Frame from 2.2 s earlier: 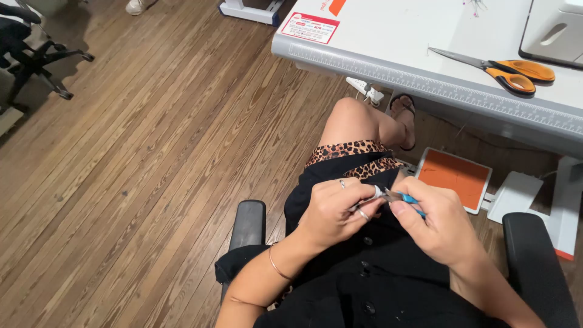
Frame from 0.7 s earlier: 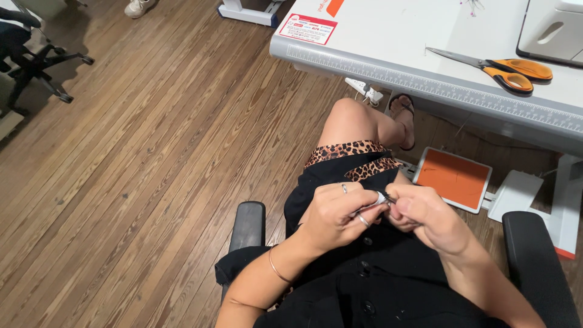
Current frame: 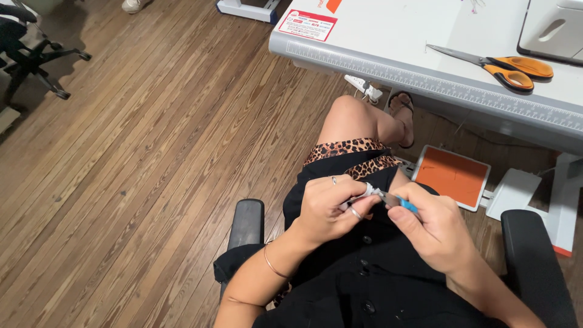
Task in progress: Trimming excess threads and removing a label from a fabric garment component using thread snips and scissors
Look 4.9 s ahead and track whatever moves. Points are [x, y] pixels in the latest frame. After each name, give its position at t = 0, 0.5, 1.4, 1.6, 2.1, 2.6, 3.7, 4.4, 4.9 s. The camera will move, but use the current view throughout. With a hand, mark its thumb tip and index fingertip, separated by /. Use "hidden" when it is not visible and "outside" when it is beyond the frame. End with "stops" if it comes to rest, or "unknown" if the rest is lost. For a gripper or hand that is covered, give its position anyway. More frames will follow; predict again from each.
blue-handled thread snips: [403, 204] [400, 204] [394, 200] [392, 200] [424, 194] [401, 197] [412, 210] [412, 208] [401, 208]
left hand: [377, 198]/[367, 198] [375, 199]/[368, 196] [379, 202]/[377, 205] [379, 202]/[378, 205] [380, 201]/[379, 200] [379, 198]/[378, 201] [376, 200]/[379, 197] [377, 206]/[381, 200] [382, 207]/[385, 207]
right hand: [394, 210]/[392, 209] [392, 206]/[390, 213] [388, 198]/[390, 218] [389, 198]/[390, 221] [402, 190]/[394, 192] [384, 187]/[384, 184] [402, 213]/[405, 202] [402, 209]/[402, 204] [400, 205]/[393, 196]

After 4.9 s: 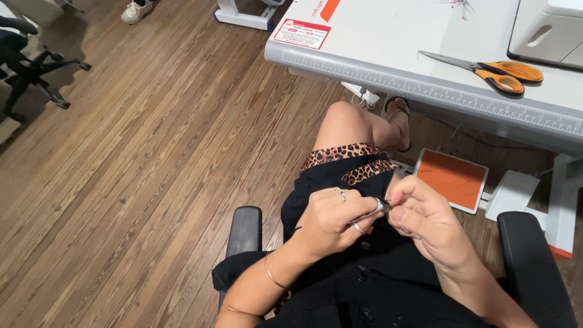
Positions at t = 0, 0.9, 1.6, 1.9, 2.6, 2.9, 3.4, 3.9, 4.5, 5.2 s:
blue-handled thread snips: [397, 211] [396, 201] [405, 193] [406, 204] [411, 211] [410, 210] [409, 212] [414, 213] [407, 206] [398, 198]
left hand: [377, 211]/[380, 211] [377, 193]/[372, 197] [375, 198]/[373, 199] [369, 202]/[365, 194] [376, 208]/[375, 204] [376, 210]/[374, 205] [376, 208]/[370, 205] [380, 212]/[374, 208] [388, 209]/[383, 211] [380, 204]/[374, 206]
right hand: [395, 208]/[389, 200] [379, 189]/[374, 187] [384, 183]/[377, 189] [401, 207]/[400, 196] [397, 211]/[400, 207] [397, 211]/[400, 207] [395, 213]/[398, 207] [393, 208]/[397, 210] [398, 198]/[395, 199] [385, 192]/[381, 189]

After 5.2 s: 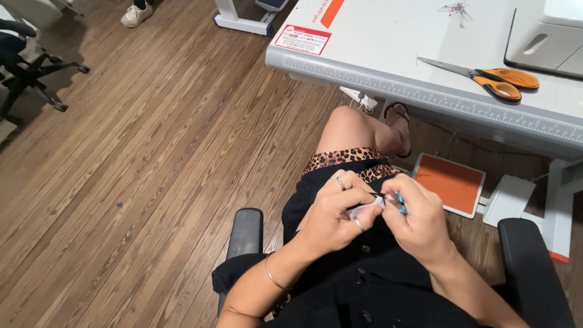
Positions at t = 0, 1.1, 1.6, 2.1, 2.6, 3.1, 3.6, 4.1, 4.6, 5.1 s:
blue-handled thread snips: [399, 201] [408, 195] [403, 200] [420, 187] [415, 202] [410, 202] [444, 183] [396, 195] [425, 191] [394, 198]
black garment with leopard-print trim: [350, 171] [348, 173] [347, 173] [337, 173] [341, 173] [346, 172] stops
left hand: [381, 207]/[375, 209] [376, 206]/[371, 209] [374, 207]/[369, 210] [363, 205]/[361, 206] [368, 204]/[364, 209] [371, 205]/[369, 207] [369, 204]/[368, 201] [372, 204]/[370, 204] stops
right hand: [385, 195]/[382, 192] [392, 187]/[386, 189] [384, 193]/[381, 195] [399, 174]/[391, 177] [392, 186]/[389, 190] [382, 190]/[378, 194] [427, 169]/[416, 169] [387, 204]/[382, 195] [427, 169]/[415, 177] [384, 203]/[379, 197]

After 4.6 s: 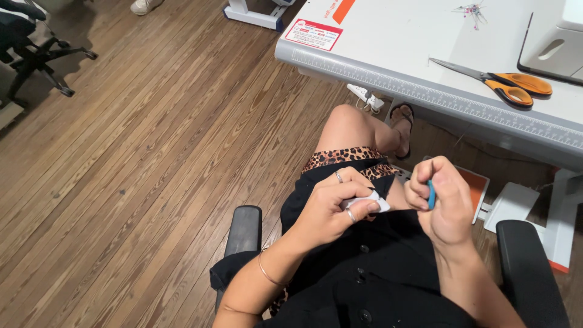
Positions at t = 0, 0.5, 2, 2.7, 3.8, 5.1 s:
blue-handled thread snips: [431, 193] [400, 198] [403, 200] [417, 212] [414, 207] [405, 206]
black garment with leopard-print trim: [350, 169] [352, 169] [352, 171] [362, 185] [361, 174] [354, 175]
left hand: [376, 202]/[375, 204] [379, 206]/[377, 207] [380, 207]/[379, 209] [356, 203]/[361, 204] [376, 199]/[374, 197] [376, 201]/[373, 196]
right hand: [435, 171]/[422, 179] [389, 203]/[385, 197] [400, 201]/[389, 205] [388, 196]/[383, 190] [387, 193]/[383, 189] [394, 211]/[393, 198]

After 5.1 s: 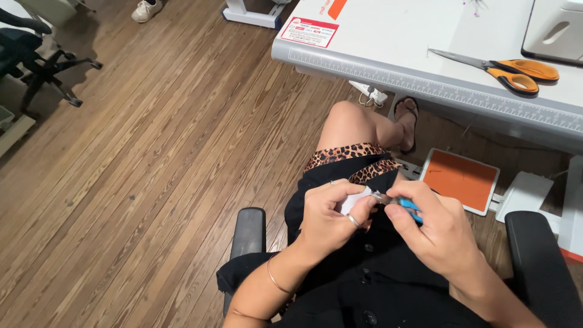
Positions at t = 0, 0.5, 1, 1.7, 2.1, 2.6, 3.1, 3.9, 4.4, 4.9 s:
blue-handled thread snips: [404, 203] [403, 204] [402, 202] [388, 198] [411, 200] [410, 193] [406, 200] [407, 179] [424, 179] [406, 191]
black garment with leopard-print trim: [351, 174] [349, 174] [347, 175] [348, 176] [352, 173] [360, 173] [363, 175] [359, 188] [351, 195] [357, 193]
left hand: [373, 199]/[371, 195] [373, 197]/[369, 196] [373, 197]/[370, 195] [377, 202]/[375, 200] [379, 195]/[374, 191] [387, 201]/[388, 200] [361, 180]/[375, 161] [370, 193]/[368, 170] [363, 205]/[359, 186] [367, 208]/[372, 194]
right hand: [393, 209]/[392, 195] [392, 207]/[391, 193] [391, 206]/[391, 193] [390, 201]/[386, 191] [384, 193]/[380, 184] [396, 187]/[388, 189] [375, 199]/[383, 176] [381, 181]/[376, 158] [404, 164]/[396, 143] [376, 190]/[379, 193]

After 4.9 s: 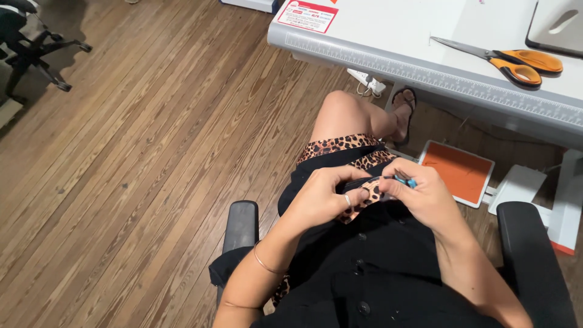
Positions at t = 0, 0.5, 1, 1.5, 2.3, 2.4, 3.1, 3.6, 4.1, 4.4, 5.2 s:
blue-handled thread snips: [407, 182] [457, 177] [400, 179] [440, 204] [440, 205] [436, 207] [421, 191] [400, 196] [438, 189] [415, 180] [449, 172]
black garment with leopard-print trim: [357, 184] [367, 186] [361, 186] [356, 176] [353, 174] [354, 174] [353, 178] [351, 174] [360, 172] [365, 174] [375, 179]
left hand: [367, 200]/[373, 185] [378, 201]/[371, 211] [384, 208]/[390, 204] [378, 203]/[385, 196] [381, 204]/[381, 197] [378, 203]/[378, 196] [374, 196]/[374, 203] [379, 203]/[381, 208] [359, 177]/[362, 174] [375, 193]/[376, 168] [373, 183]/[384, 172]
right hand: [377, 181]/[379, 184] [422, 180]/[437, 198] [378, 181]/[384, 177] [411, 185]/[405, 183] [423, 179]/[418, 186] [412, 184]/[407, 187] [434, 218]/[400, 176] [392, 200]/[384, 194] [419, 165]/[411, 193] [401, 167]/[385, 173] [422, 162]/[427, 177]

